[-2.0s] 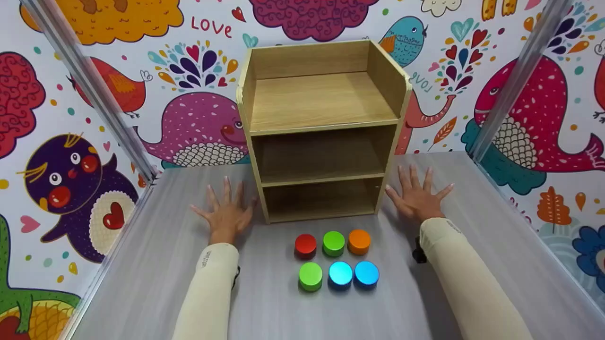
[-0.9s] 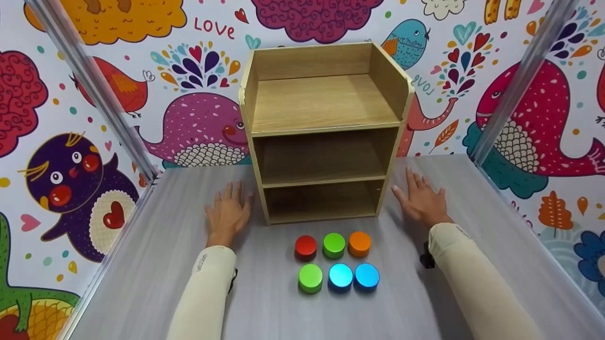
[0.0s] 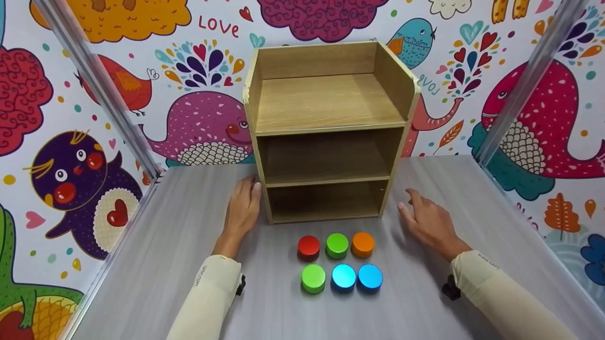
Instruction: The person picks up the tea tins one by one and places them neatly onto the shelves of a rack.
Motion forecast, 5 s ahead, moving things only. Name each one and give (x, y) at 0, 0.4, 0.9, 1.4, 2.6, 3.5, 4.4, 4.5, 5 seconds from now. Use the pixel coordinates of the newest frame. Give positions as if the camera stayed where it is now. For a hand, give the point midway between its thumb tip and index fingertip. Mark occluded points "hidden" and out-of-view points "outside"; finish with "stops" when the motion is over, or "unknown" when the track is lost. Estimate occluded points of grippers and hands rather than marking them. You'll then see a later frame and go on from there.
left hand: (257, 184) (264, 181) (266, 180) stops
right hand: (401, 202) (393, 214) (379, 239) (370, 259) (363, 279) (363, 283) (364, 282) stops

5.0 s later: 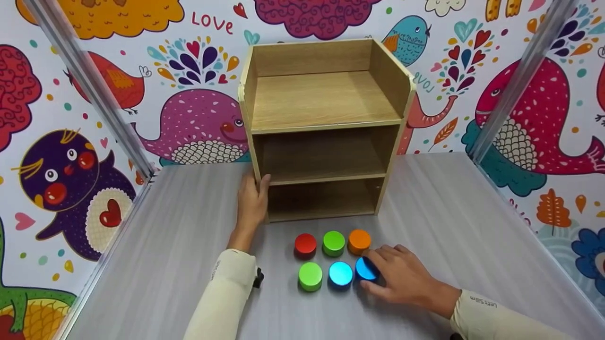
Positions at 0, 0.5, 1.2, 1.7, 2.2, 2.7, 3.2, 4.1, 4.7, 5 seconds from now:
blue round tea tin: (368, 270) (370, 257) (372, 241) (373, 232) (374, 222) (375, 210) (376, 195) (374, 166) (376, 146) (377, 137)
right hand: (362, 275) (362, 261) (368, 247) (366, 235) (368, 225) (368, 213) (369, 199) (367, 168) (369, 148) (370, 139)

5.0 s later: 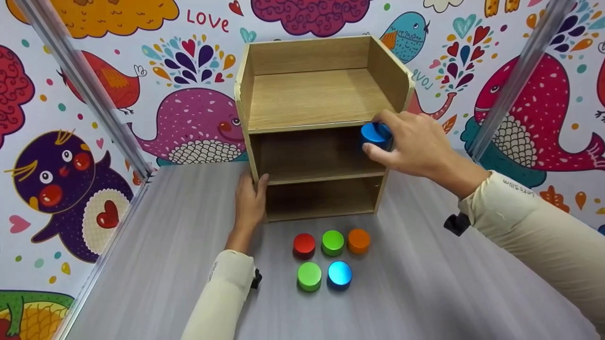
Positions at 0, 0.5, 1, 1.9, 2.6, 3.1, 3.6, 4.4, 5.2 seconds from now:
blue round tea tin: (375, 136) (375, 124) (372, 114) (368, 103) stops
right hand: (369, 138) (368, 126) (366, 115) (365, 105) (363, 102) (363, 101) (362, 101) (365, 105) (379, 123)

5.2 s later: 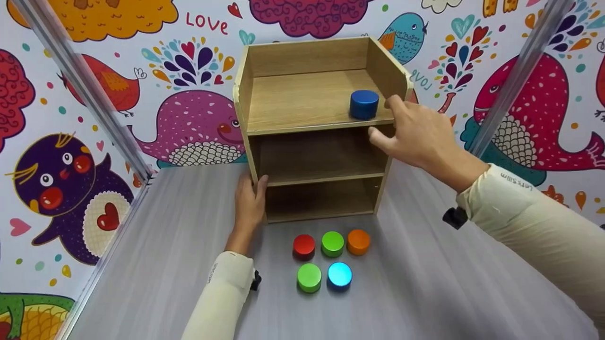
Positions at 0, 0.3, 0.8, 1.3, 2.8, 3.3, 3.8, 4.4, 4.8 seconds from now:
right hand: (378, 123) (375, 142) (376, 161) (376, 182) (360, 235) (360, 243) (357, 246) stops

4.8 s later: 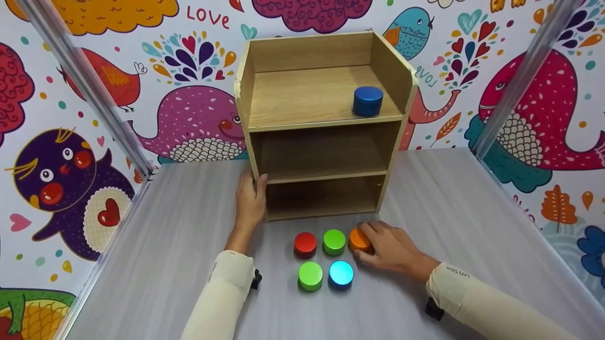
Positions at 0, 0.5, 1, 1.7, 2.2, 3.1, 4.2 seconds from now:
orange round tea tin: (360, 240) (359, 239) (360, 240) (358, 239) (357, 238) (353, 232) (351, 223)
right hand: (356, 245) (356, 245) (356, 245) (354, 244) (354, 243) (351, 239) (348, 228)

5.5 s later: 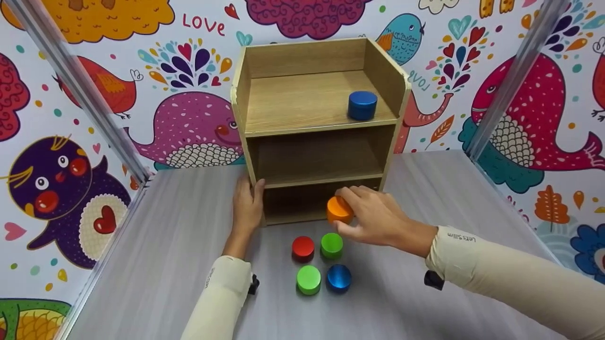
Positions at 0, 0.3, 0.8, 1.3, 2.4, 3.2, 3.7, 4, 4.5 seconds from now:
orange round tea tin: (339, 210) (340, 205) (337, 191) (337, 177) (327, 148) (321, 127) (319, 117) (318, 116) (316, 109)
right hand: (336, 215) (335, 210) (333, 195) (332, 181) (322, 150) (315, 130) (315, 120) (314, 118) (313, 113)

